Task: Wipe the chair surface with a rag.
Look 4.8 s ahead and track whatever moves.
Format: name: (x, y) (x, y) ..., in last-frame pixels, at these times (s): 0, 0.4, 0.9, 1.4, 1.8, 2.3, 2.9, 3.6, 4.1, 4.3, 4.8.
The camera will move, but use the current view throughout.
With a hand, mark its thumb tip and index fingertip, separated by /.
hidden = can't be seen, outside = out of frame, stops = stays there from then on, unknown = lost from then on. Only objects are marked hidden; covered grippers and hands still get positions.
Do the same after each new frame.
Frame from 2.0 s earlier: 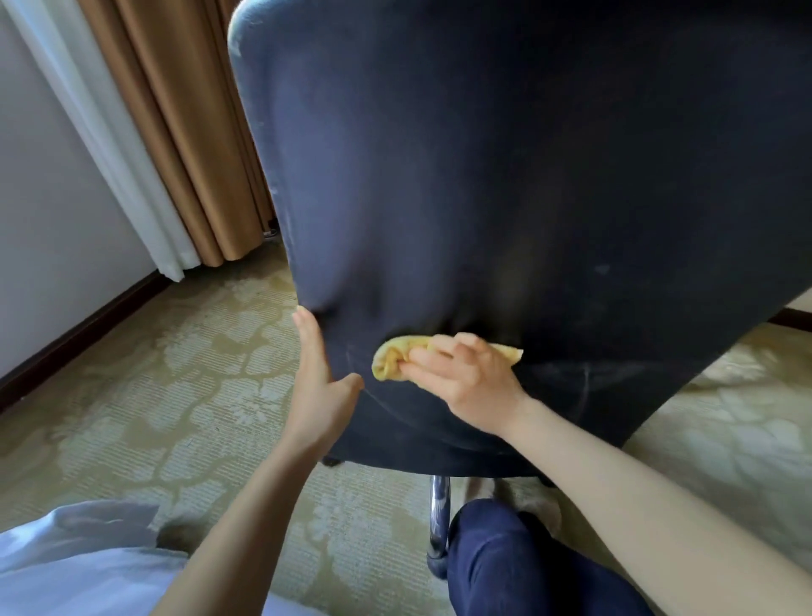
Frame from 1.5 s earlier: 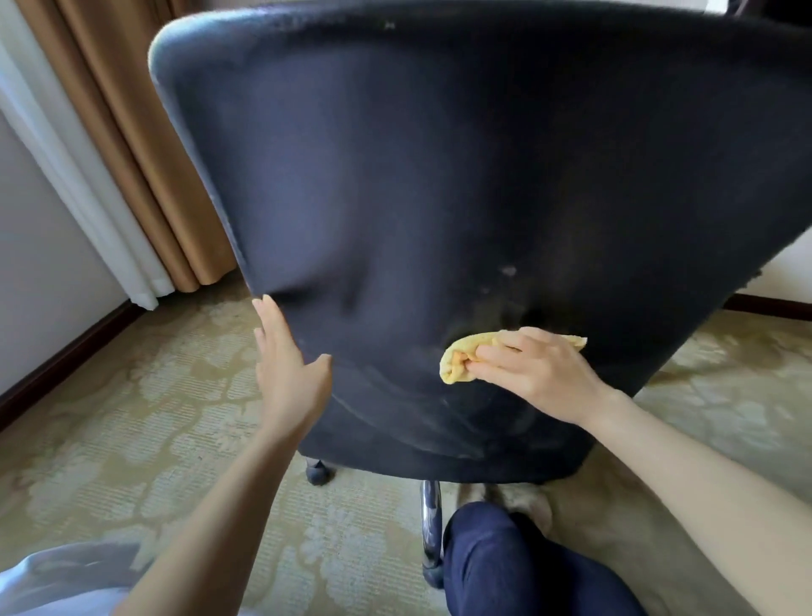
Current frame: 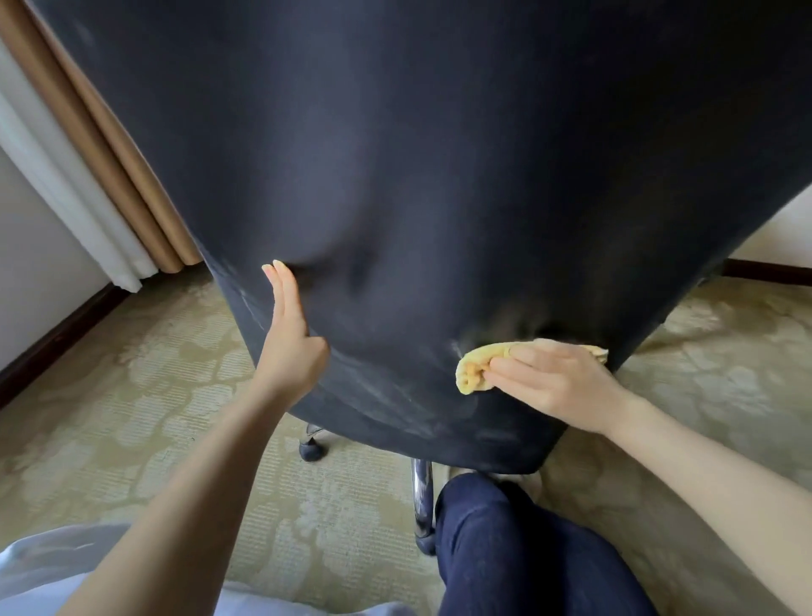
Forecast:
yellow rag: (501, 362) (465, 234) (446, 362) (566, 375) (574, 266) (511, 366) (599, 328) (540, 378) (549, 413) (571, 365) (491, 305)
black leather office chair: (438, 203) (432, 213) (431, 225) (444, 215) (452, 224) (456, 234) (463, 220) (445, 242) (431, 239) (426, 228) (426, 225)
left hand: (313, 338)/(277, 257) (366, 362)/(327, 283) (369, 365)/(329, 288) (367, 364)/(327, 290) (428, 400)/(395, 320) (435, 402)/(404, 322) (452, 400)/(404, 328) (403, 393)/(360, 318) (379, 388)/(347, 312) (381, 384)/(350, 311) (414, 406)/(381, 323)
right hand: (506, 365)/(494, 364) (468, 232)/(449, 234) (448, 376)/(439, 380) (570, 375)/(563, 387) (572, 269)/(558, 260) (509, 370)/(489, 366) (599, 331)/(584, 332) (534, 385)/(521, 385) (555, 412)/(551, 420) (580, 368)/(563, 368) (501, 310)/(484, 308)

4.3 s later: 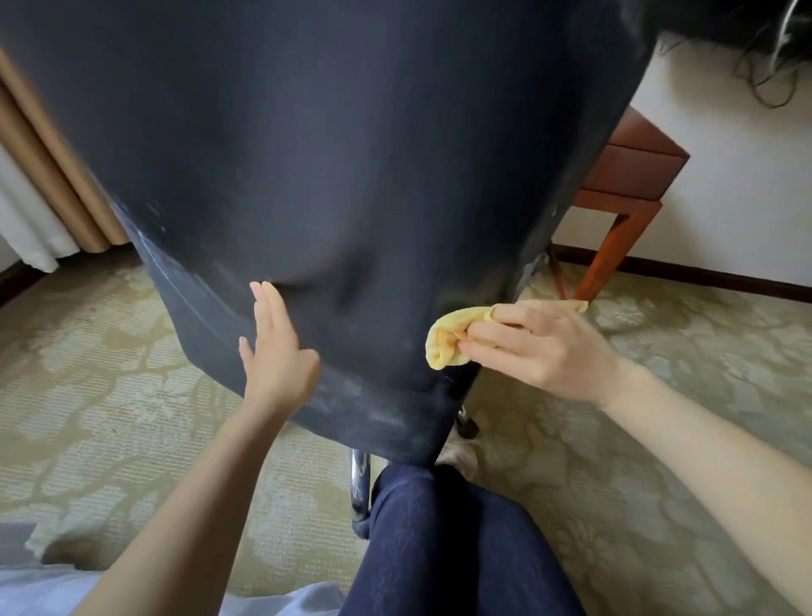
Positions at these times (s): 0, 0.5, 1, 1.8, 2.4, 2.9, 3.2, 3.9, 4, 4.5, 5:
yellow rag: (472, 330) (391, 267) (441, 398) (395, 461) (405, 477) (404, 308) (293, 303) (355, 370) (358, 367) (209, 334) (287, 301)
black leather office chair: (345, 197) (341, 191) (355, 207) (362, 207) (362, 207) (362, 207) (332, 201) (313, 184) (317, 181) (308, 166) (301, 178)
left hand: (296, 354)/(263, 279) (328, 375)/(294, 290) (337, 381)/(319, 299) (381, 423)/(391, 438) (379, 414)/(383, 409) (250, 360)/(219, 314) (225, 340)/(190, 288) (185, 358)/(137, 305) (188, 355)/(133, 302) (225, 379)/(169, 318) (204, 372)/(166, 317)
right hand: (480, 333)/(465, 334) (399, 270)/(386, 270) (443, 404)/(439, 408) (429, 431)/(415, 431) (420, 466)/(412, 455) (372, 308)/(421, 270) (282, 309)/(271, 310) (362, 374)/(350, 380) (365, 371)/(353, 375) (200, 336)/(205, 337) (251, 321)/(247, 281)

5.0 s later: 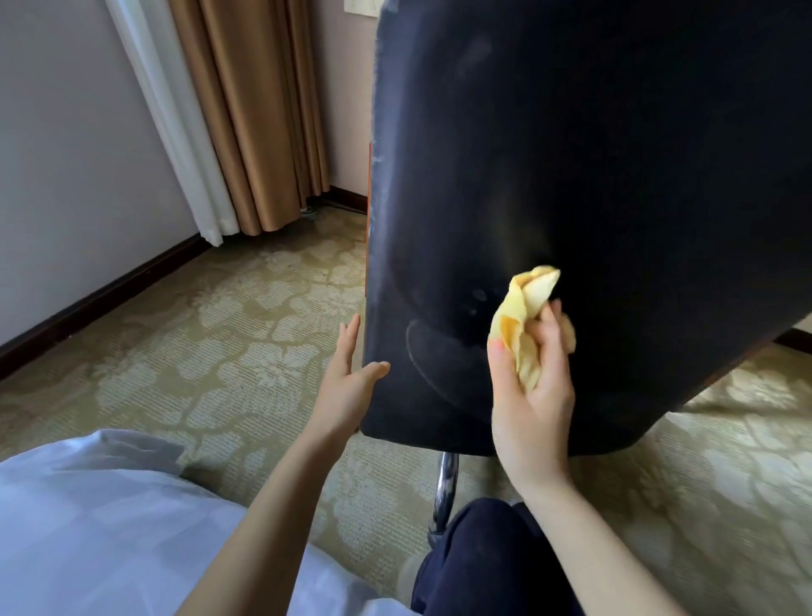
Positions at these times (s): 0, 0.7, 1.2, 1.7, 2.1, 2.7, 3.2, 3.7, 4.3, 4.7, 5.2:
yellow rag: (524, 320) (409, 324) (520, 354) (431, 273) (438, 377) (450, 306) (364, 288) (414, 388) (475, 329) (407, 297) (496, 415)
black leather office chair: (571, 216) (510, 215) (541, 215) (534, 220) (501, 235) (510, 234) (452, 258) (437, 261) (494, 257) (495, 259) (506, 271)
left hand: (384, 361)/(359, 308) (363, 384)/(366, 303) (385, 385)/(359, 305) (373, 390)/(361, 306) (356, 381)/(359, 301) (356, 382)/(356, 302) (327, 410)/(315, 355) (346, 391)/(343, 319) (363, 381)/(351, 314) (358, 371)/(348, 304) (409, 416)/(390, 345)
right hand: (480, 331)/(497, 296) (417, 342)/(377, 326) (540, 358)/(499, 350) (447, 294)/(410, 269) (447, 392)/(410, 382) (481, 317)/(441, 311) (363, 314)/(340, 292) (425, 413)/(389, 401) (504, 341)/(467, 330) (421, 320)/(395, 308) (510, 432)/(471, 425)

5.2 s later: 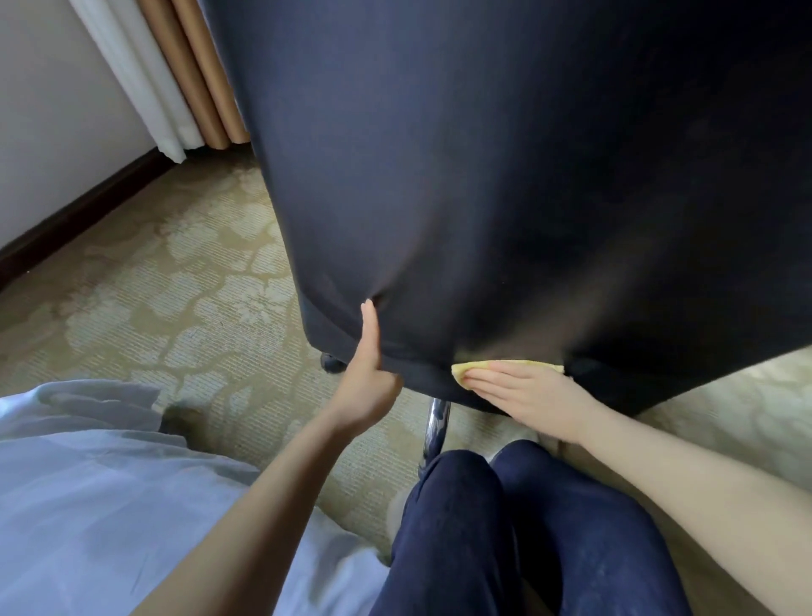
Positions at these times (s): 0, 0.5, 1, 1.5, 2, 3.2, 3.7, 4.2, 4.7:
yellow rag: (495, 371) (578, 307) (489, 312) (507, 393) (580, 330) (586, 408) (709, 314) (628, 374) (536, 396)
black leather office chair: (520, 191) (564, 181) (554, 194) (544, 198) (581, 178) (596, 177) (615, 203) (615, 228) (589, 231)
left hand: (387, 379)/(363, 291) (417, 376)/(382, 294) (403, 374)/(376, 291) (398, 368)/(372, 282) (423, 361)/(382, 289) (435, 352)/(387, 282) (480, 366)/(430, 295) (487, 368)/(434, 296) (493, 374)/(436, 296)
right hand: (510, 389)/(465, 382) (623, 326)/(567, 312) (493, 340)/(459, 313) (525, 410)/(485, 394) (609, 354)/(561, 343) (595, 441)/(562, 417) (732, 346)/(691, 324) (621, 396)/(589, 375) (534, 424)/(500, 405)

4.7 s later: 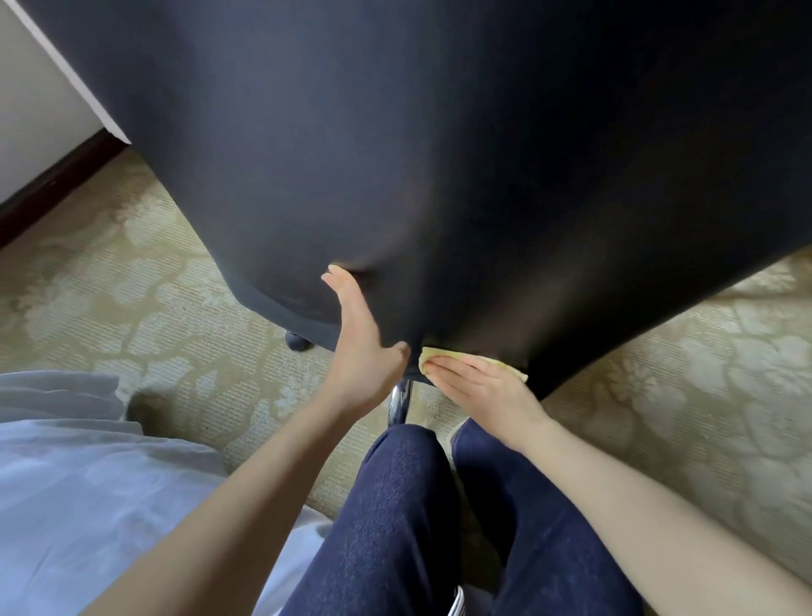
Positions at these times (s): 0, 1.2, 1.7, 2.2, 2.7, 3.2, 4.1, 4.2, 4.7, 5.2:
yellow rag: (463, 361) (151, 374) (62, 166) (232, 256) (315, 304) (282, 227) (264, 273) (287, 286) (272, 220) (185, 126)
black leather office chair: (438, 171) (179, 186) (179, 186) (179, 186) (224, 197) (233, 196) (217, 202) (225, 195) (277, 163) (277, 170)
left hand: (401, 340)/(332, 261) (108, 363)/(128, 333) (100, 352)/(99, 319) (160, 334)/(158, 301) (235, 310)/(204, 246) (216, 322)/(194, 260) (214, 342)/(189, 286) (216, 324)/(189, 261) (248, 287)/(233, 215) (257, 327)/(257, 257)
right hand: (460, 389)/(427, 372) (173, 335)/(140, 345) (54, 179)/(25, 177) (230, 291)/(211, 272) (324, 341)/(311, 331) (281, 272)/(273, 258) (265, 314)/(253, 301) (288, 333)/(274, 322) (272, 254)/(282, 255) (197, 177)/(188, 158)

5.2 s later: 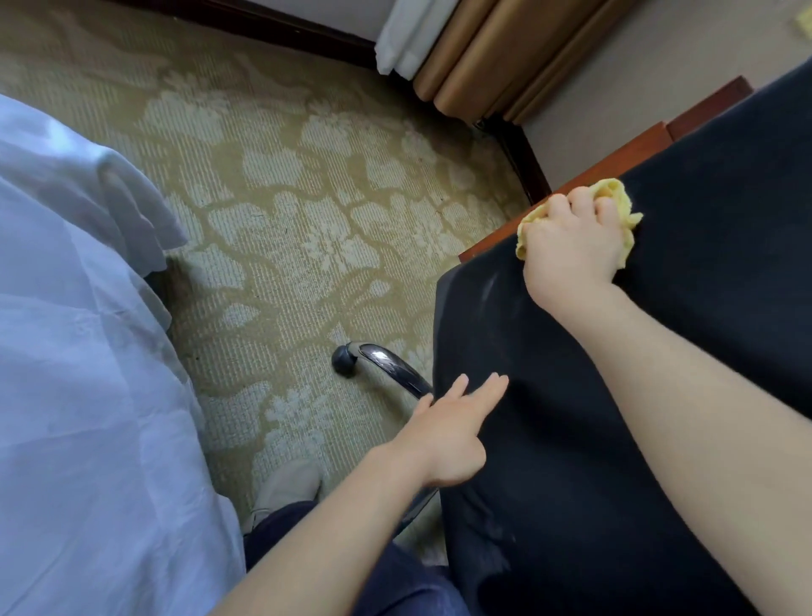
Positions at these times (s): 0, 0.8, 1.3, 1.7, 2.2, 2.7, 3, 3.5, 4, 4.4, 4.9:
yellow rag: (586, 218) (471, 277) (491, 414) (609, 504) (734, 195) (472, 409) (488, 529) outside (506, 546) outside outside
black leather office chair: (641, 356) (612, 339) (668, 378) (797, 452) (770, 432) (667, 409) (703, 461) (712, 503) (671, 508) (688, 527) outside
left hand: (449, 440)/(503, 368) (390, 398)/(428, 342) (387, 442)/(440, 383) (406, 472)/(464, 395) (413, 452)/(458, 378) (410, 438)/(461, 368) (455, 528)/(519, 451) (458, 560)/(540, 484) (462, 555)/(543, 487) (463, 596)/(542, 505) outside/(550, 539)
right hand: (535, 254)/(540, 228) (440, 316)/(435, 304) (456, 456)/(447, 432) (590, 584)/(581, 559) (660, 252)/(663, 224) (441, 453)/(432, 427) (470, 589)/(456, 557) outside (478, 587)/(473, 550) outside outside

